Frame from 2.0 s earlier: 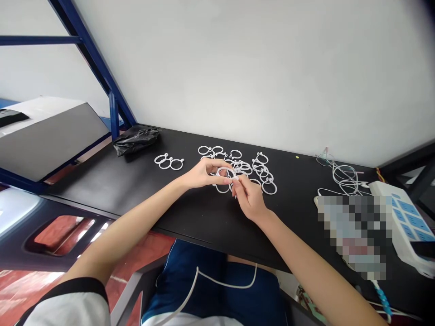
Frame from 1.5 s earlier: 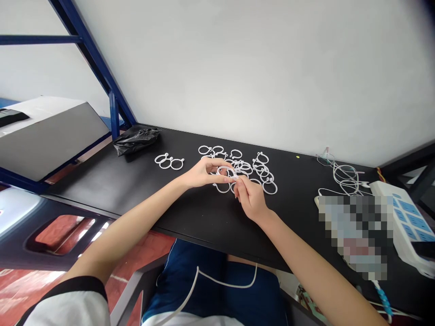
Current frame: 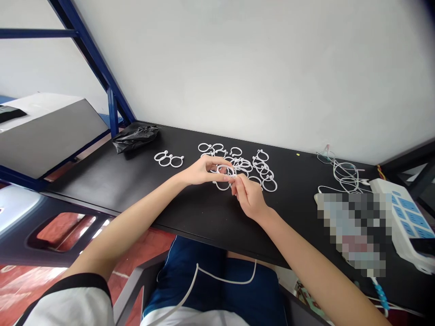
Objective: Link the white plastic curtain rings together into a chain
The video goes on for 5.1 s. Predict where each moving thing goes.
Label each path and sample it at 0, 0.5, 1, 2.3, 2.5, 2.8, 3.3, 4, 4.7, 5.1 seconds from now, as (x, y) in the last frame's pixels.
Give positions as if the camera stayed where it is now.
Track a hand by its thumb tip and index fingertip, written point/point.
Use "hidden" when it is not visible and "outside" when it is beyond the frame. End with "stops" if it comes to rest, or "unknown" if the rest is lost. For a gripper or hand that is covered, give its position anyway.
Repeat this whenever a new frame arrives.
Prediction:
white plastic curtain ring: (224, 170) (225, 171) (226, 171) (209, 155) (206, 154) (210, 175) (209, 175) (180, 151) stops
left hand: (230, 180)/(232, 171) (230, 180)/(233, 171) (230, 179)/(233, 171) (212, 152)/(210, 148) (208, 151)/(207, 150) (212, 163)/(212, 163) (205, 171)/(208, 172) (183, 152)/(184, 151) (197, 153)/(197, 152) (214, 171)/(212, 175)
right hand: (237, 180)/(232, 189) (238, 179)/(233, 191) (238, 180)/(233, 191) (233, 181)/(229, 178) (233, 180)/(229, 178) (233, 180)/(230, 178) (234, 180)/(230, 179) (235, 180)/(231, 179) (233, 180)/(231, 182) (220, 191)/(225, 186)

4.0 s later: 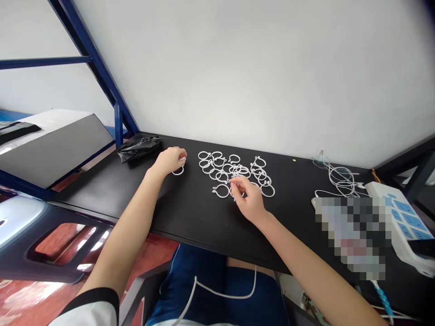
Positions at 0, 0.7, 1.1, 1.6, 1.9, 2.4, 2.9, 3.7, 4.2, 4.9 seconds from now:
white plastic curtain ring: (222, 190) (222, 190) (222, 190) (223, 189) (224, 180) (222, 177) (225, 175) (232, 177) stops
left hand: (184, 160)/(185, 160) (198, 161)/(198, 161) (214, 178)/(212, 182) (215, 177)/(213, 180) (224, 176)/(220, 175) (226, 176)/(228, 170) (226, 175)/(226, 174) (226, 175)/(226, 175) (229, 178)/(226, 177) (229, 179)/(228, 178)
right hand: (233, 186)/(229, 185) (232, 186)/(230, 189) (220, 197)/(224, 192) (224, 194)/(223, 199) (229, 187)/(226, 191) (233, 183)/(231, 185) (233, 183)/(231, 184) (231, 183)/(233, 174) stops

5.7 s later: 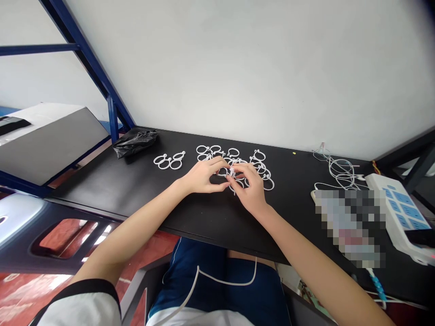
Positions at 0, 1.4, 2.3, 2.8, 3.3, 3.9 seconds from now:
left hand: (229, 184)/(230, 170) (231, 180)/(228, 168) (228, 175)/(227, 161) stops

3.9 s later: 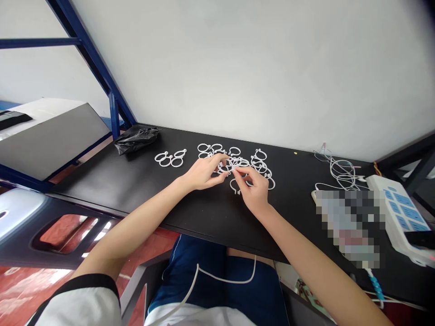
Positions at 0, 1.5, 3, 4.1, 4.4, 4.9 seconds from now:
left hand: (227, 173)/(229, 160) (233, 170)/(230, 165) (233, 171)/(229, 169) (233, 171)/(229, 170) (232, 170)/(229, 170) (229, 166)/(226, 167)

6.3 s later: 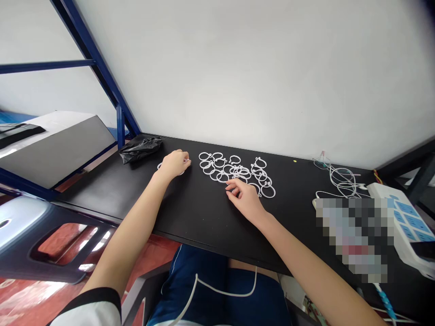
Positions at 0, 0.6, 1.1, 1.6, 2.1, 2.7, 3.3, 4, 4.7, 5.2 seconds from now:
white plastic curtain ring: (184, 163) (182, 172) (183, 168) stops
white plastic curtain ring: (223, 177) (223, 177) (223, 177) (223, 177) (226, 178) (234, 177) (234, 178) (229, 178) (225, 177) (226, 177)
left hand: (189, 161)/(187, 162) (191, 162)/(189, 162) (190, 158)/(189, 160) (216, 168)/(220, 167) (229, 179)/(231, 176) (226, 178)/(227, 178) (224, 176)/(228, 177) (231, 186)/(232, 175) (227, 183)/(232, 172) (226, 183)/(232, 171)
right hand: (229, 192)/(224, 185) (229, 192)/(223, 186) (230, 191)/(224, 186) (235, 183)/(229, 183) (235, 183)/(232, 175) (244, 180)/(239, 174) (240, 179)/(238, 175) (237, 181)/(235, 180) stops

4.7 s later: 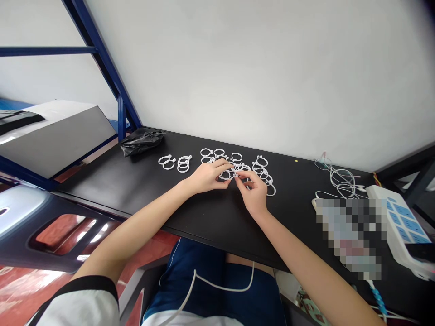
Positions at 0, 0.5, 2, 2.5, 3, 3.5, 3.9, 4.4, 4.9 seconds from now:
white plastic curtain ring: (227, 174) (227, 173) (229, 174) (228, 174) (233, 172) (236, 176) stops
left hand: (229, 180)/(234, 169) (228, 179)/(234, 168) (231, 181)/(234, 167) (229, 180)/(233, 170) (239, 180)/(242, 171) (240, 192)/(244, 170) stops
right hand: (238, 177)/(236, 174) (238, 177)/(234, 177) (240, 176)/(236, 174) (239, 176)/(238, 174) (248, 173)/(247, 174) (254, 179)/(253, 175) (253, 180)/(253, 174) (253, 181)/(254, 175) (252, 181)/(252, 178)

